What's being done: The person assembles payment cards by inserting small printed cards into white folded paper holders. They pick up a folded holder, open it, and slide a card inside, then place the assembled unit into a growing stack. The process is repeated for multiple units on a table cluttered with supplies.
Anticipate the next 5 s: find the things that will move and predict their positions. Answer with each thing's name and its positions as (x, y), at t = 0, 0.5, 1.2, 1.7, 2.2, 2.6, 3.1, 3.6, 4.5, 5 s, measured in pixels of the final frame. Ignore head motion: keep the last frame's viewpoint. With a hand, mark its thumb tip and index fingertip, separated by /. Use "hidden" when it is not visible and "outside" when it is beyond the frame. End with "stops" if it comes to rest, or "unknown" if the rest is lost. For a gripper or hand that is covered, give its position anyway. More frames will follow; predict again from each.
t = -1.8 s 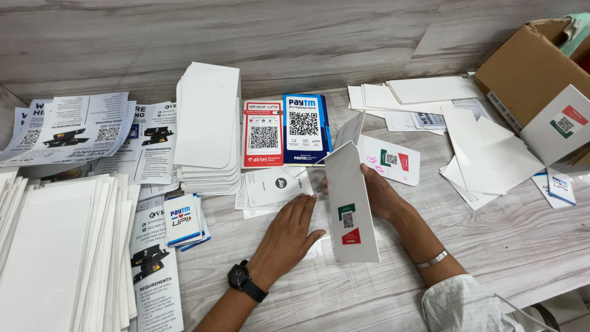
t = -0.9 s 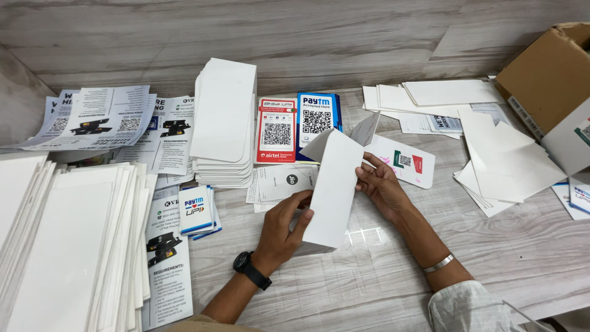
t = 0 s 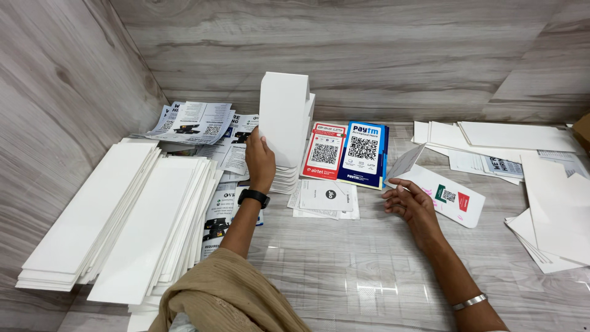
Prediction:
folded white holder with QR sticker and pink scribbles: (440, 193) (440, 193) (427, 189) (428, 196) (427, 185) (368, 131) (282, 117) (284, 125) stops
flat white holder sheet: (518, 136) (518, 136) (518, 136) (518, 136) (518, 136) (518, 136) (518, 136) (518, 136) (513, 137) (498, 138)
left hand: (263, 138)/(258, 126) (263, 129)/(257, 119) (334, 199)/(328, 178) (337, 207)/(334, 193) (335, 204)/(331, 192) (335, 204)/(331, 193) (332, 202)/(329, 190) stops
right hand: (398, 188)/(388, 183) (416, 190)/(418, 182) (410, 203)/(443, 182) (428, 194)/(455, 189) (415, 192)/(444, 181) (371, 144)/(356, 139) (292, 122)/(293, 130) (347, 160)/(354, 151) (453, 146)/(483, 134) (444, 156)/(470, 144)

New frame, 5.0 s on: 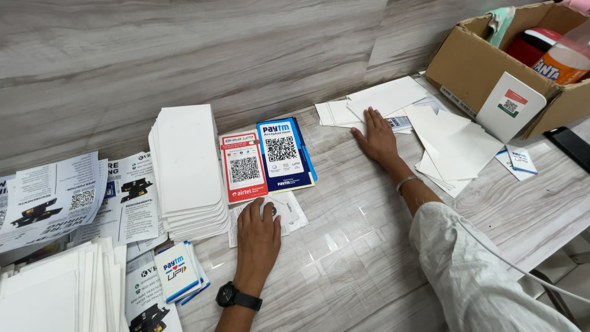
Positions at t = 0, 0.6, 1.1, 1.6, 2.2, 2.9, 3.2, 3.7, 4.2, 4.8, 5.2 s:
flat white holder sheet: (387, 98) (354, 191) (342, 197) (348, 240) (354, 314) (354, 314) (354, 314) (361, 282) (348, 253) (298, 269) (273, 297)
flat white holder sheet: hidden (379, 109) (378, 111) (381, 170) (381, 219) (380, 227) (353, 278) (354, 279) (351, 261) (302, 307) outside
left hand: (278, 217)/(270, 205) (277, 219)/(269, 207) (278, 219)/(270, 207) (276, 220)/(269, 206) (278, 222)/(271, 208) (277, 220)/(269, 205) (277, 219)/(269, 205) (277, 219)/(269, 205) (278, 219)/(274, 208) (271, 292)/(262, 270) (310, 309)/(193, 326)
right hand: (352, 127)/(367, 109) (328, 173)/(333, 169) (349, 133)/(365, 118) (349, 180)/(355, 174) (363, 241)/(361, 193) (353, 218)/(364, 207) (324, 287)/(338, 245) (339, 297)/(334, 250) (356, 270)/(347, 236) (301, 293)/(299, 259) (295, 312)/(278, 300)

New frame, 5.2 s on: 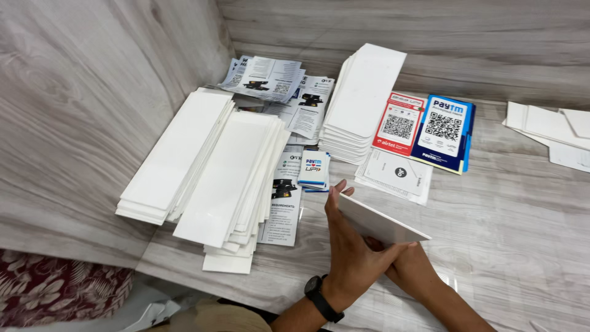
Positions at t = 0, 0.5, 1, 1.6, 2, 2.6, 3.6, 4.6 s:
flat white holder sheet: (378, 225) (256, 150) hidden hidden hidden hidden hidden hidden
flat white holder sheet: (378, 225) (255, 150) (311, 134) stops
flat white holder sheet: hidden hidden hidden outside outside (502, 234) (444, 234) (423, 221)
flat white holder sheet: hidden hidden hidden hidden hidden (535, 241) (524, 243) (488, 231)
pair of flat white holder sheets: hidden hidden hidden hidden hidden (556, 262) (543, 255) (513, 246)
flat white holder sheet: hidden hidden hidden hidden hidden (563, 274) (555, 270) (530, 264)
left hand: (410, 241)/(335, 186) (281, 171)/(229, 137) (350, 189)/(338, 159) (408, 239)/(404, 207) (404, 238)/(402, 206) (410, 238)/(411, 210) (401, 232)/(409, 229) (403, 234)/(409, 228)
right hand: (379, 258)/(371, 241) (352, 253)/(350, 221) (384, 231)/(384, 205) outside outside (493, 285)/(534, 269) (494, 282)/(537, 269) (417, 280)/(453, 240)

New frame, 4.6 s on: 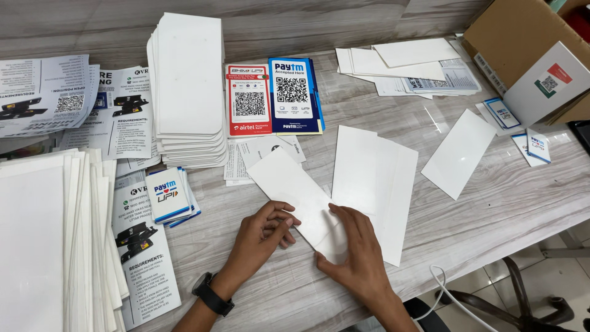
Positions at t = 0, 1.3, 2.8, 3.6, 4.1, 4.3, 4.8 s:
flat white holder sheet: (302, 203) (287, 228) (287, 227) (286, 227) (287, 234) stops
flat white holder sheet: (356, 184) (379, 179) (382, 179) (325, 196) (291, 200) stops
pair of flat white holder sheets: (377, 191) (392, 185) (396, 192) stops
left hand: (290, 222)/(293, 211) (278, 212)/(284, 204) (280, 211)/(283, 200) stops
right hand: (318, 258)/(333, 206) (351, 228)/(380, 204) (378, 218)/(423, 191) (339, 239)/(350, 211) (293, 266)/(297, 230) (335, 224)/(362, 186) (390, 205)/(399, 194)

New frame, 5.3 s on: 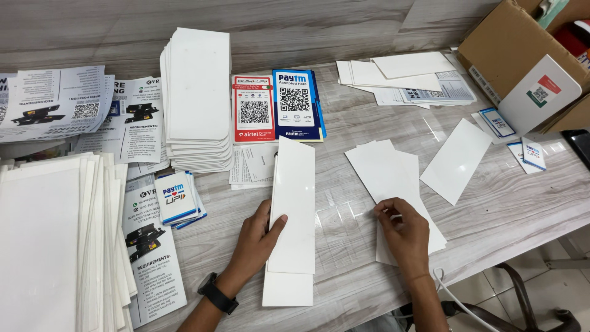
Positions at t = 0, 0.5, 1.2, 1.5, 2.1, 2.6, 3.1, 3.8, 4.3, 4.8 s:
flat white holder sheet: (293, 206) (292, 206) (292, 205) (293, 206) (293, 205) (294, 205) (299, 207) (301, 208) (301, 208) (306, 198)
pair of flat white holder sheets: (394, 197) (396, 197) (395, 197) (394, 198) (390, 203) (379, 191) (293, 236) (292, 240) (288, 241) (290, 233)
flat white holder sheet: (398, 209) (398, 209) (398, 209) (398, 209) (398, 209) (398, 209) (398, 209) (371, 219) (302, 240) (292, 239)
right hand: (377, 212)/(378, 208) (383, 209)/(388, 208) (378, 209)/(384, 212) (380, 210)/(410, 194) (375, 218)/(404, 200) (371, 212)/(404, 195) (303, 238)/(324, 207) (359, 222)/(382, 186) (296, 245)/(308, 210) (323, 217)/(331, 194)

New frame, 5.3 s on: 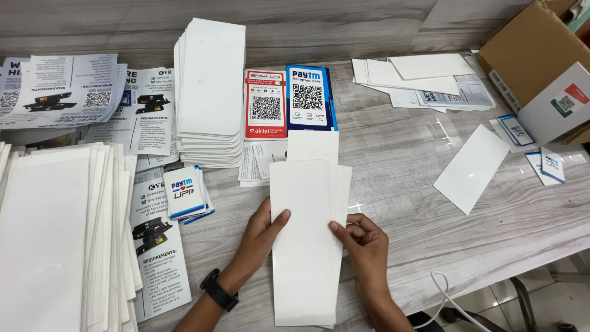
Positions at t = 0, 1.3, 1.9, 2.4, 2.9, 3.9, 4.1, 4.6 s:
flat white holder sheet: hidden (327, 202) (334, 192) (349, 180) outside outside hidden hidden
flat white holder sheet: (311, 200) (331, 182) (334, 192) (349, 180) outside outside hidden hidden
pair of flat white holder sheets: (312, 238) (327, 203) (334, 192) (349, 180) outside outside hidden hidden
flat white holder sheet: (303, 241) (326, 213) (337, 197) (350, 185) outside outside (20, 277) (17, 271)
left hand: (288, 211)/(291, 197) (299, 214)/(289, 194) (320, 237)/(285, 205) (348, 251)/(292, 195) (15, 256)/outside (77, 265)/outside (97, 253)/(11, 255) (217, 218)/(200, 196)
right hand: (333, 224)/(335, 221) (340, 226)/(350, 196) (334, 244)/(335, 224) (331, 259)/(336, 241) (305, 264)/(301, 233) (306, 262)/(300, 232) (304, 266)/(298, 234) (309, 272)/(303, 237)

